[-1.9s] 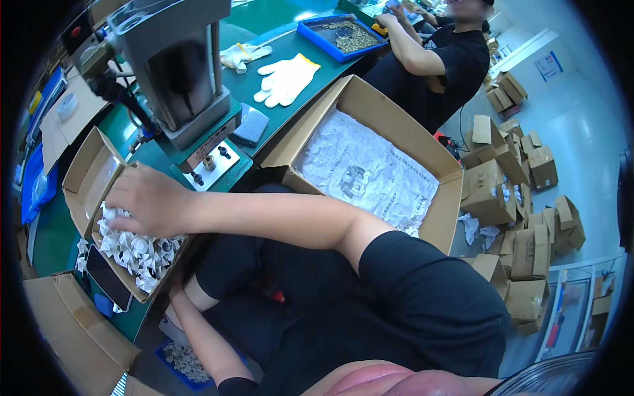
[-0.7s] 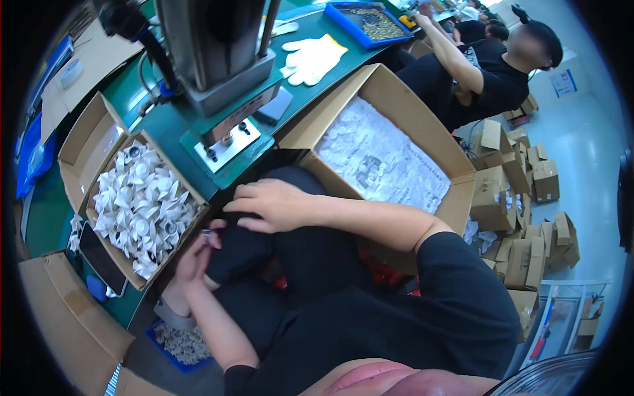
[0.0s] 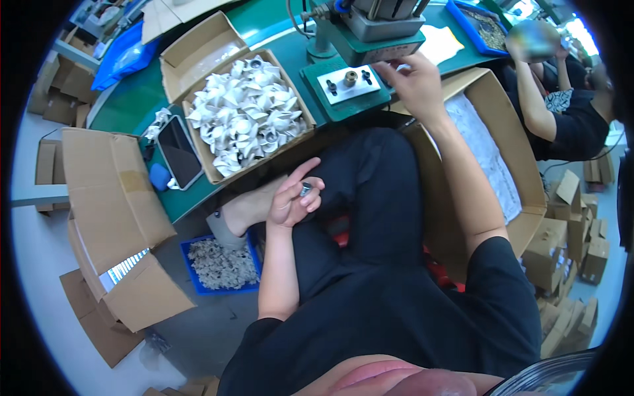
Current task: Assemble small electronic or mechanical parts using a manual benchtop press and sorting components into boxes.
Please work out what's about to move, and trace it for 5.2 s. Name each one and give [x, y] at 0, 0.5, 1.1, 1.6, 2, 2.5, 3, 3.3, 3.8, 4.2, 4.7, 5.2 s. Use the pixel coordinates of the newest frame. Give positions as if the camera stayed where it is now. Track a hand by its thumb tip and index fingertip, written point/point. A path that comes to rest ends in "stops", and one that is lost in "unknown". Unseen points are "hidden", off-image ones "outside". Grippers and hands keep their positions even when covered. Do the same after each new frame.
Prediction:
small metal bearing: [330, 125] [351, 71] [347, 70] [347, 70] [347, 70] hidden hidden hidden hidden hidden hidden hidden
white plastic impeller: hidden hidden hidden hidden [482, 212] [363, 71] [358, 80] [357, 79] [355, 77] [349, 78] [354, 73] [354, 73]
left hand: [299, 184]/[316, 160] [296, 183]/[315, 159] [247, 168]/[244, 166] [250, 166]/[250, 167] [244, 175]/[245, 176] [247, 175]/[247, 173] [247, 169]/[244, 167] [247, 168]/[241, 163] [254, 164]/[246, 160] [248, 169]/[243, 161] [250, 164]/[243, 156] [252, 159]/[242, 151]
right hand: [372, 69]/[377, 62] [342, 78]/[345, 66] [468, 236]/[469, 234] [459, 241]/[460, 238] [482, 217]/[483, 204] [356, 72]/[355, 58] [350, 81]/[352, 66] [349, 81]/[357, 67] [357, 89]/[355, 69] [360, 90]/[352, 73] [399, 56]/[391, 51] [380, 45]/[382, 38]

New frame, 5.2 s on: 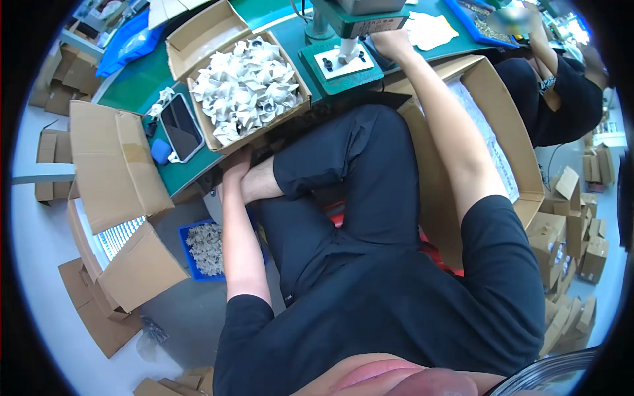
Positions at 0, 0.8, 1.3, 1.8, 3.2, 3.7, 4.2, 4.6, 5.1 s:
small metal bearing: hidden [231, 192] [242, 189] [324, 176] [339, 52] [339, 52] [339, 52] [339, 52] hidden
white plastic impeller: [346, 54] [318, 85] hidden hidden hidden hidden hidden hidden hidden
white plastic impeller: hidden hidden hidden hidden hidden [478, 156] [395, 34] [355, 43] [338, 48]
left hand: [249, 143]/[240, 136] [227, 191]/[227, 181] [242, 192]/[237, 181] [312, 173]/[309, 153] [248, 150]/[245, 148] [241, 152]/[239, 151] [243, 150]/[235, 141] [252, 138]/[239, 120] [253, 140]/[242, 130]
right hand: [372, 30]/[374, 24] [311, 82]/[320, 70] [269, 68]/[269, 46] [327, 180]/[319, 166] [458, 219]/[460, 215] [470, 159]/[475, 160] [390, 46]/[392, 35] [361, 48]/[359, 39] [342, 48]/[339, 45]

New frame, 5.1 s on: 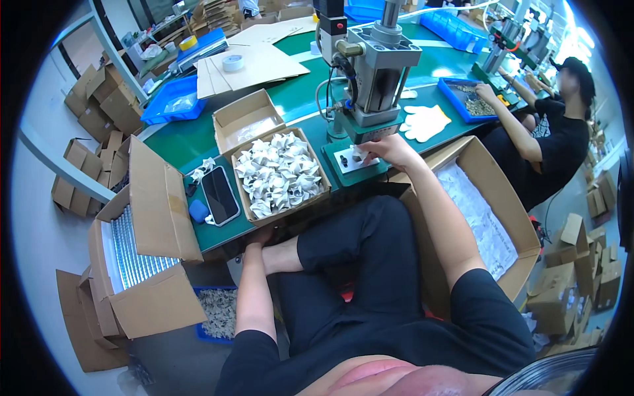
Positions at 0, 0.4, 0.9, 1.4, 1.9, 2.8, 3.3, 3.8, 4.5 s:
white plastic impeller: [360, 152] [363, 156] [349, 167] [363, 155] [363, 155] [363, 155] [363, 155] [363, 155] [352, 182]
left hand: [278, 218]/[269, 207] [286, 213]/[277, 203] [281, 220]/[281, 221] [286, 217]/[284, 216] [279, 218]/[269, 210] [277, 220]/[272, 212] [275, 220]/[268, 212] [261, 217]/[258, 212] [266, 213]/[257, 206]
right hand: [361, 147]/[359, 143] [363, 145]/[360, 142] [362, 138]/[358, 137] [375, 131]/[372, 129] [376, 138]/[380, 133] [378, 144]/[379, 130] [377, 141]/[376, 128] [358, 155]/[359, 137] [341, 169]/[346, 155]

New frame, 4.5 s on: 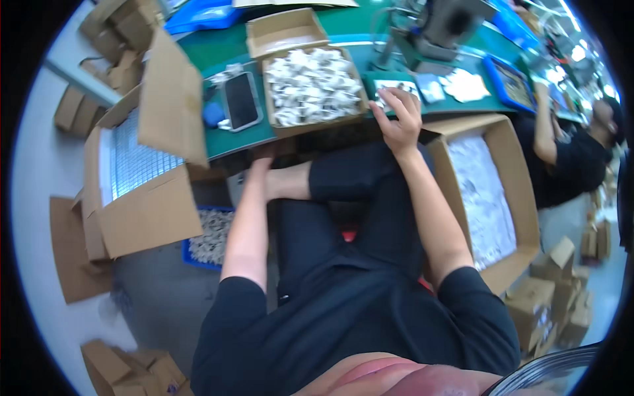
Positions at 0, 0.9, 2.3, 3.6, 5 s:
white plastic impeller: [384, 102] [312, 112] hidden hidden hidden
left hand: [263, 138]/[254, 130] [270, 155]/[265, 146] [299, 296]/[449, 205] [269, 161]/[263, 162] [262, 157]/[257, 156]
right hand: [365, 93]/[374, 79] [312, 132]/[303, 110] [464, 111]/[465, 111] [466, 260]/[472, 255] [399, 73]/[393, 72]

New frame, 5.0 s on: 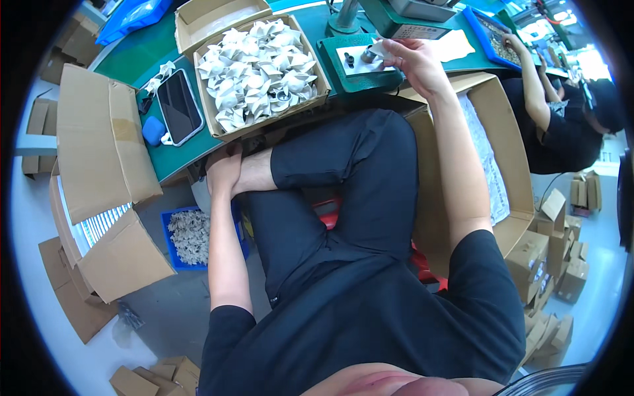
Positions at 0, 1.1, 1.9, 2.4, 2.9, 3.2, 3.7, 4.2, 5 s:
empty shallow cardboard tray: [222, 17] [222, 17] [222, 17] [222, 17] [222, 17] [222, 17] [222, 17] outside [148, 67]
white plastic impeller: [377, 50] [363, 55] [337, 72] hidden hidden hidden hidden hidden hidden
left hand: [238, 146]/[233, 145] [237, 149]/[233, 147] [241, 147]/[237, 142] [240, 145]/[235, 141] [241, 146]/[236, 141] [241, 147]/[236, 142] [186, 104]/[193, 107] [159, 25]/[162, 34] [182, 88]/[190, 71]
right hand: [386, 42]/[378, 40] [384, 14]/[385, 6] [340, 76]/[350, 54] [290, 117]/[270, 89] [308, 130]/[292, 109] [364, 148]/[361, 143] [341, 180]/[337, 175] [285, 140]/[280, 125] [315, 42]/[294, 44]

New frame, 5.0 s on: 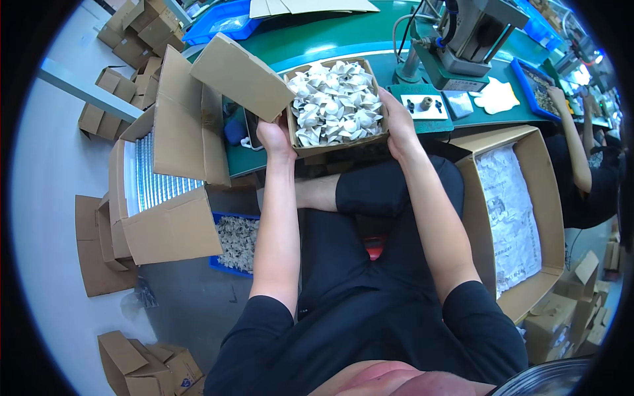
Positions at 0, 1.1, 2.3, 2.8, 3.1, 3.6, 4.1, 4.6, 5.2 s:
cardboard tray full of white plastic parts: [335, 104] [331, 68] [329, 62] [326, 55] [324, 57] [324, 52] stops
empty shallow cardboard tray: [244, 77] [255, 31] [323, 169] [326, 166] [323, 158] [341, 123] stops
left hand: [270, 103]/[277, 92] [267, 61]/[275, 54] [278, 193]/[280, 200] [282, 189]/[282, 198] [283, 184]/[283, 193] [301, 155]/[297, 159] [270, 172]/[276, 172] [233, 217]/[240, 215] [138, 150]/[137, 149]
right hand: [384, 88]/[367, 87] [368, 47]/[358, 53] [348, 94]/[376, 56] [343, 83]/[374, 47] [351, 89]/[375, 55] [403, 136]/[403, 117] [457, 177]/[462, 160] unknown

